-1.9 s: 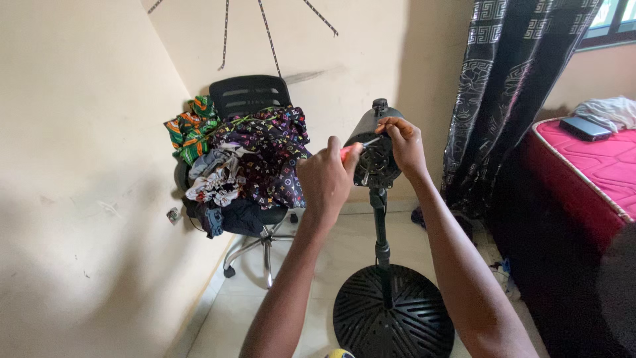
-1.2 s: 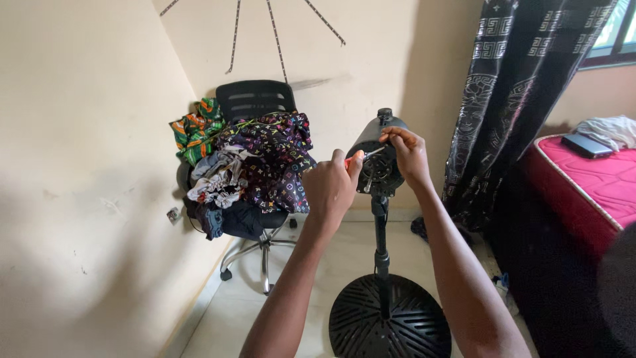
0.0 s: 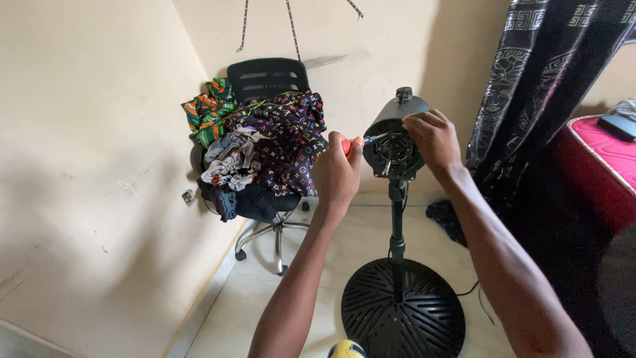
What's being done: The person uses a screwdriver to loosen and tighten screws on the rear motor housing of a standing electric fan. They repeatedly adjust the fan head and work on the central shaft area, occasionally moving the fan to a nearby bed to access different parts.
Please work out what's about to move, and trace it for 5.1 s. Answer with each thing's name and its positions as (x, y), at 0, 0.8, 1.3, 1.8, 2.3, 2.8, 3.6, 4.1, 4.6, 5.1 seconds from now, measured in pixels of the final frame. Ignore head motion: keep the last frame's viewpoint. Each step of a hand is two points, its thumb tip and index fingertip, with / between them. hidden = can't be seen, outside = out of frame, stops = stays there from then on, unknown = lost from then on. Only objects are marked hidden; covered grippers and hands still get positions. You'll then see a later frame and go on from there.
red-handled screwdriver: (358, 143) (348, 156) (344, 170) (373, 181) (352, 203) (358, 178) (371, 175) (371, 175) (372, 175) (374, 170)
left hand: (360, 138)/(345, 146) (348, 154)/(336, 156) (360, 176)/(363, 178) (380, 191)/(374, 197) (353, 215)/(345, 201) (360, 186)/(354, 171) (371, 184)/(367, 167) (372, 184)/(367, 167) (372, 186)/(368, 168) (373, 177)/(369, 164)
right hand: (404, 126)/(403, 120) (413, 126)/(407, 124) (423, 167)/(414, 174) (402, 191)/(399, 193) (396, 177)/(399, 195) (385, 154)/(386, 155) (385, 164)/(383, 163) stops

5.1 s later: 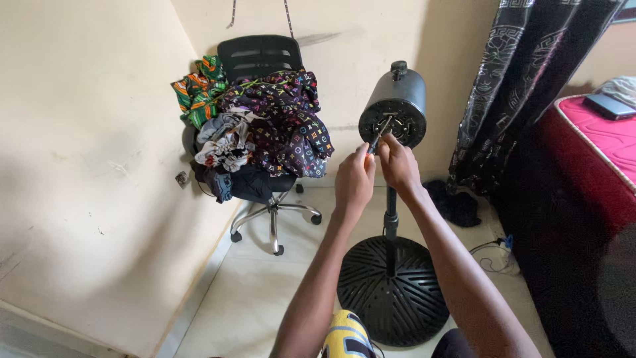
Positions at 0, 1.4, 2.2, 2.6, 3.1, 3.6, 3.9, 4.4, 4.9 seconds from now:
red-handled screwdriver: (372, 147) (380, 140) (374, 140) (372, 145) (376, 135) (369, 141) (375, 141) (380, 151) (378, 147)
left hand: (370, 154)/(366, 142) (378, 145)/(370, 138) (376, 143)/(368, 149) (372, 146)/(371, 159) (375, 142)/(369, 138) (369, 140)/(373, 146) (374, 142)/(368, 143) (381, 170)/(376, 150) (380, 151)/(372, 151)
right hand: (383, 142)/(381, 143) (382, 144)/(380, 145) (381, 144)/(379, 147) (380, 143)/(378, 144) (376, 147)/(375, 147) (377, 145)/(374, 146) (377, 134)/(375, 143) (383, 127)/(380, 144) (385, 126)/(382, 141)

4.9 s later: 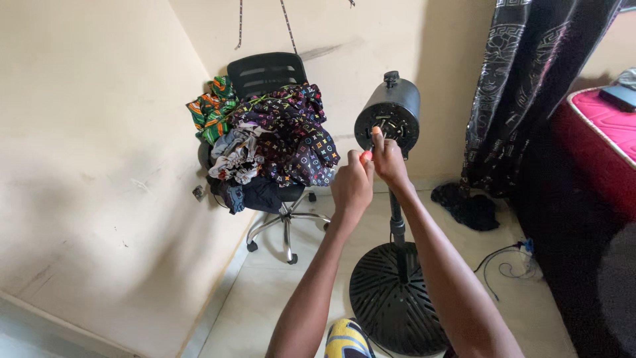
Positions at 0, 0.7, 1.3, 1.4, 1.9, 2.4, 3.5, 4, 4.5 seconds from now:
left hand: (369, 157)/(362, 158) (368, 165)/(351, 160) (362, 157)/(357, 164) (360, 153)/(367, 170) (370, 172)/(362, 156) (358, 148)/(368, 161) (364, 154)/(362, 160) (372, 175)/(362, 158) (377, 159)/(366, 160)
right hand: (376, 133)/(376, 147) (369, 147)/(370, 149) (374, 138)/(372, 138) (375, 136)/(374, 144) (376, 136)/(374, 151) (374, 128)/(375, 153) (377, 128)/(379, 155) (374, 134)/(376, 155) (377, 129)/(374, 148)

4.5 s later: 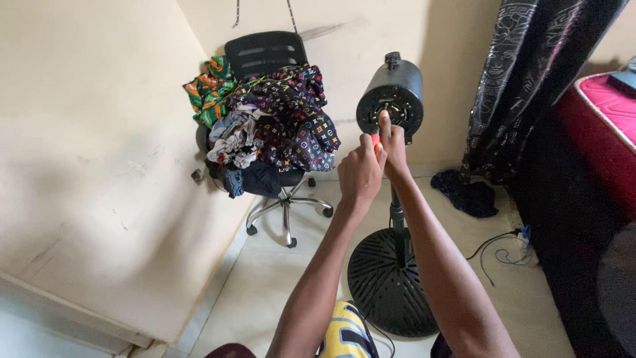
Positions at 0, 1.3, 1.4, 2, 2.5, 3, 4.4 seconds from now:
red-handled screwdriver: (376, 137) (372, 145) (372, 143) (368, 139) (367, 131) (367, 135) (348, 176)
left hand: (381, 146)/(369, 147) (376, 151)/(366, 148) (377, 148)/(366, 148) (363, 141)/(368, 152) (363, 143)/(361, 139) (362, 136)/(363, 151) (350, 182)/(347, 168)
right hand: (382, 115)/(377, 135) (382, 127)/(381, 140) (381, 129)/(381, 131) (379, 125)/(375, 148) (378, 125)/(375, 148) (380, 126)/(375, 147) (349, 84)/(362, 78)

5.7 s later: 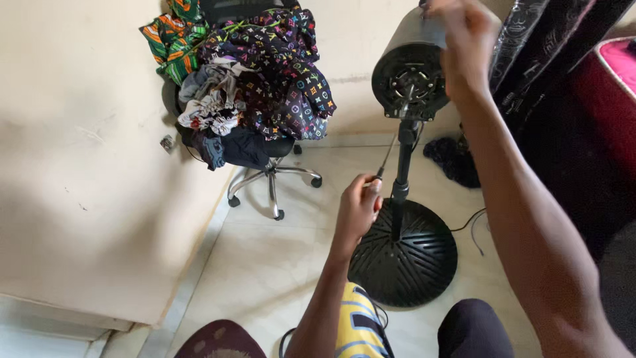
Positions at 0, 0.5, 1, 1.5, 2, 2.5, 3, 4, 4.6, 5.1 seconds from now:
red-handled screwdriver: (379, 175) (424, 188) (534, 101) outside outside outside outside outside outside outside
left hand: (377, 188)/(381, 193) (445, 183)/(442, 177) (530, 109)/(522, 99) outside unknown
right hand: (436, 15)/(428, 28) (504, 177)/(459, 155) (599, 121)/(554, 77) outside unknown

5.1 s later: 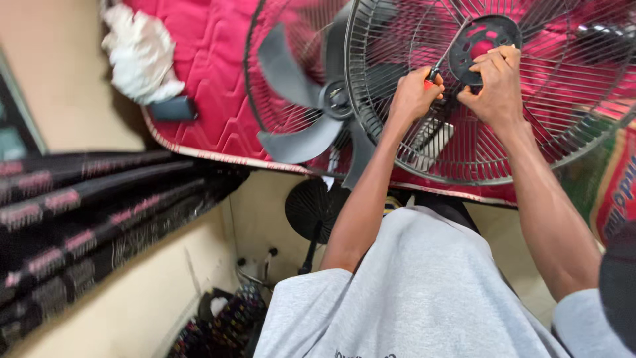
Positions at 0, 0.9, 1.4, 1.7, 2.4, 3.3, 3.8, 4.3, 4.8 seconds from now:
red-handled screwdriver: (433, 74) (396, 71) (320, 109) (326, 106) (319, 126) (349, 303) outside outside outside
round wire fan grille with open hub: (485, 52) (483, 76) stops
left hand: (440, 87)/(436, 85) (405, 81)/(406, 76) (324, 112)/(323, 103) (330, 111)/(323, 97) (330, 125)/(329, 120) (361, 300)/(366, 295) outside outside outside
right hand: (469, 91)/(476, 78) (420, 73)/(419, 60) (348, 113)/(337, 94) (349, 111)/(339, 90) (354, 109)/(343, 96) (336, 285)/(325, 288) outside outside outside

